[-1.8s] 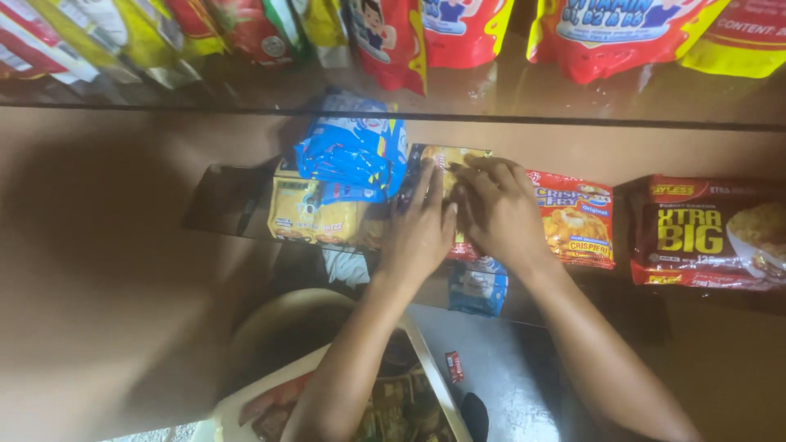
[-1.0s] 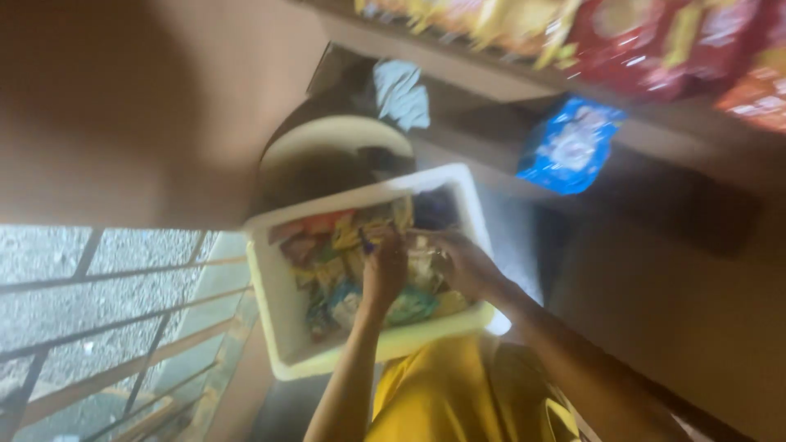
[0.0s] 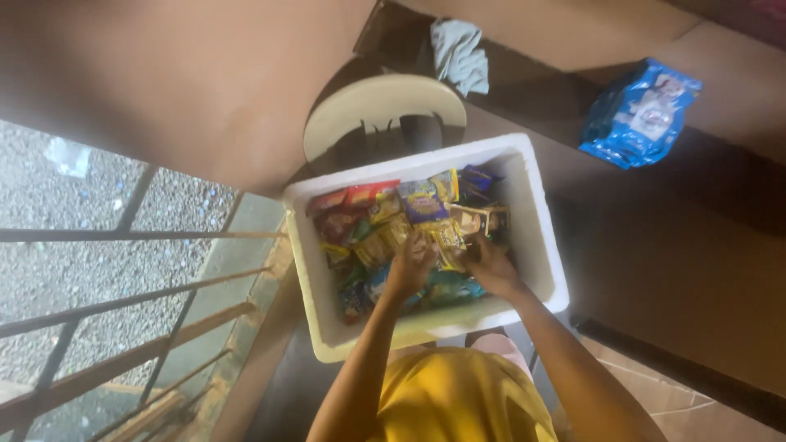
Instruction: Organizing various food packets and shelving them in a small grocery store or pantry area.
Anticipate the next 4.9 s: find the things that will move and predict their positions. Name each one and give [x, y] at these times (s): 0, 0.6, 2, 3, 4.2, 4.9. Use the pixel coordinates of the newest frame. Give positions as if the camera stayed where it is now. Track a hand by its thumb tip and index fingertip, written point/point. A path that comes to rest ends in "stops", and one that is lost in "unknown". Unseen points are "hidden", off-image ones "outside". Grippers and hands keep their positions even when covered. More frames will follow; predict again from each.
yellow Energen sachet strip: [424, 243] [430, 233] [611, 115] [590, 129] [490, 157] [471, 54]
left hand: [434, 250]/[429, 240] [433, 222]/[412, 194] [669, 81]/outside [504, 101]/[545, 21] [374, 81]/[429, 71] [450, 75]/outside
right hand: [458, 255]/[464, 242] [452, 275]/[441, 214] unknown

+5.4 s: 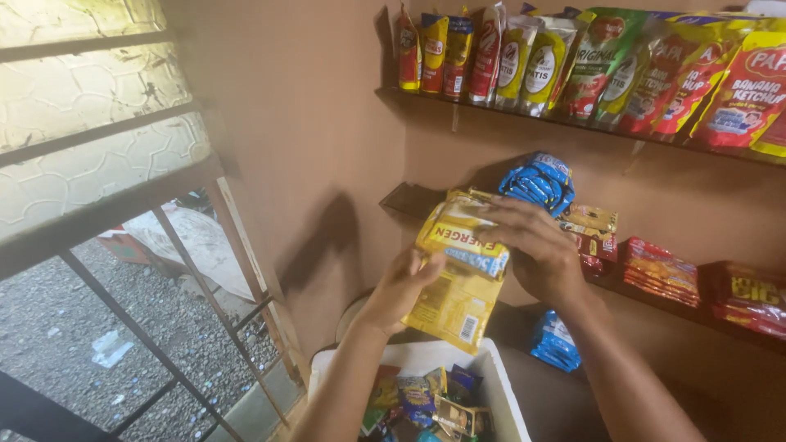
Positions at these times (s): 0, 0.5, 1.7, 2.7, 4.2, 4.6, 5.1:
yellow Energen sachet strip: [461, 264] [470, 248] [579, 261] [651, 196] [632, 211] [628, 212] [634, 214]
left hand: [430, 255]/[457, 250] [444, 254]/[449, 245] [548, 257]/[547, 258] [606, 235]/[614, 215] [590, 260]/[589, 233] [589, 257]/[587, 233] [576, 266]/[568, 246]
right hand: [505, 240]/[482, 230] [485, 260]/[506, 204] [574, 298]/[582, 277] [610, 247]/[627, 212] [607, 268]/[629, 238] [604, 267]/[627, 241] [601, 272]/[612, 263]

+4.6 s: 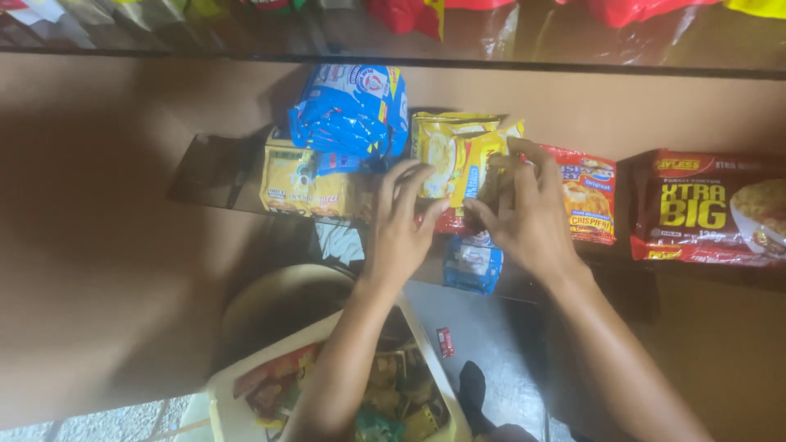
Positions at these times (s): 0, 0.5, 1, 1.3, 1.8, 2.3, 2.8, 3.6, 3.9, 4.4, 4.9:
yellow Energen sachet strip: [463, 157] [515, 141] stops
gold TOP coffee sachet pack: hidden hidden hidden hidden hidden [376, 386] [367, 378] outside outside hidden hidden
left hand: [445, 202]/[429, 167] [420, 237]/[400, 210] [355, 388]/[356, 381] [349, 418]/[350, 410] [357, 416]/[351, 400] [359, 412]/[357, 404] [344, 390]/[345, 389] outside unknown
right hand: [472, 206]/[499, 157] [459, 237]/[470, 227] [386, 391]/[387, 377] [395, 408]/[391, 393] [399, 406]/[411, 374] [400, 391]/[405, 386] [389, 407]/[389, 371] outside unknown

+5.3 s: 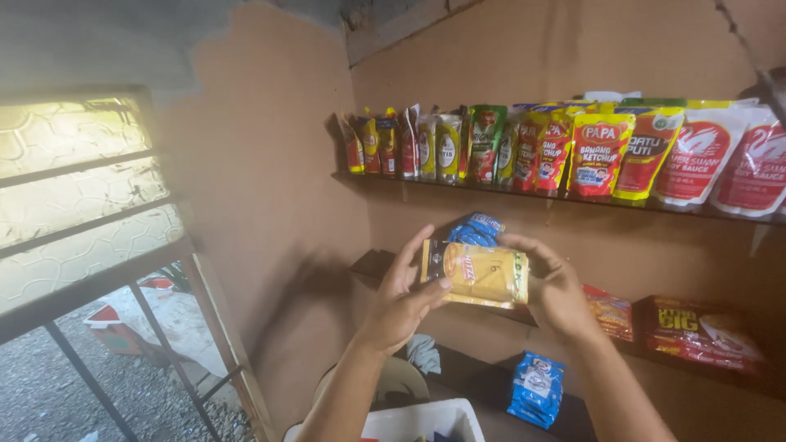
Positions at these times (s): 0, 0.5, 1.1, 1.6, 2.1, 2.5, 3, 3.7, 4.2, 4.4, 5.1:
gold TOP coffee sachet pack: [475, 274] [424, 257] [468, 280] [596, 288] [614, 299] [612, 299] [579, 298] stops
gold TOP coffee sachet pack: hidden hidden hidden hidden hidden hidden hidden outside outside outside [380, 325]
left hand: [445, 285]/[430, 230] [408, 267]/[396, 226] [450, 285]/[445, 266] [577, 314]/[569, 285] [596, 323]/[592, 300] [599, 332]/[593, 306] [518, 417]/[516, 403] outside outside outside [354, 294]/[364, 303]
right hand: [511, 277]/[511, 237] [453, 268]/[461, 244] [494, 294]/[507, 277] [621, 308]/[630, 300] [626, 325]/[627, 310] [618, 333]/[615, 313] [529, 380]/[522, 375] outside outside outside [395, 305]/[396, 292]

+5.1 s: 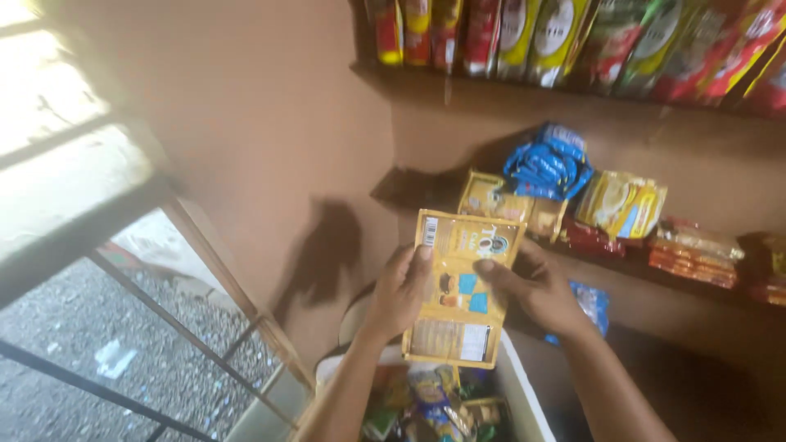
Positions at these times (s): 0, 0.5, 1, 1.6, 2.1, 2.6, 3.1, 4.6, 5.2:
gold TOP coffee sachet pack: [462, 289] [460, 252] [460, 225] [461, 221] [521, 275] [698, 269] [665, 263] hidden hidden
left hand: [426, 249]/[432, 256] [433, 231]/[440, 204] [424, 208]/[423, 199] [440, 242]/[421, 185] [510, 280]/[501, 254] [698, 266]/[695, 227] [661, 265]/[674, 237] outside outside
right hand: [485, 265]/[479, 244] [523, 229]/[476, 209] [504, 218]/[497, 185] [487, 247]/[498, 192] [560, 288]/[584, 252] [746, 269]/[761, 254] [698, 276]/[697, 246] outside outside

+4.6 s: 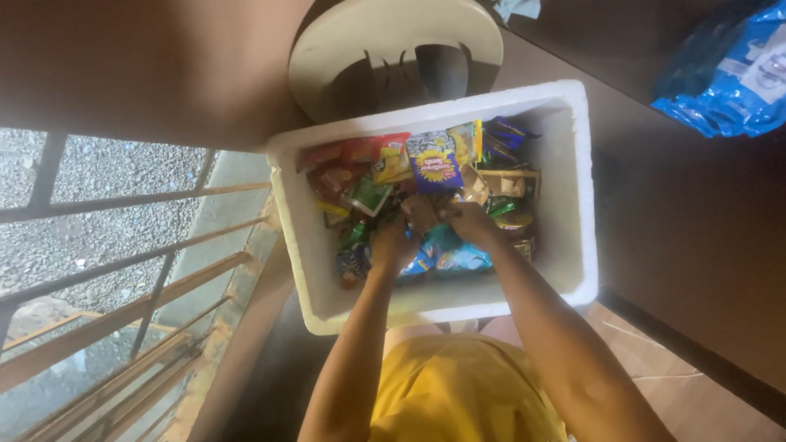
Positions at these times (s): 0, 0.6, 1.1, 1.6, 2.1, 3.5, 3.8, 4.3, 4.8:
gold TOP coffee sachet pack: [464, 194] [464, 194] [468, 194] [464, 198] [507, 142] hidden hidden hidden hidden
left hand: [416, 228]/[403, 210] [426, 216]/[414, 213] [434, 222]/[424, 208] [431, 216]/[441, 199] [466, 127]/[487, 109] unknown
right hand: [443, 214]/[440, 210] [436, 233]/[438, 217] [437, 229]/[443, 218] [455, 218]/[484, 166] [583, 98]/[576, 60] unknown

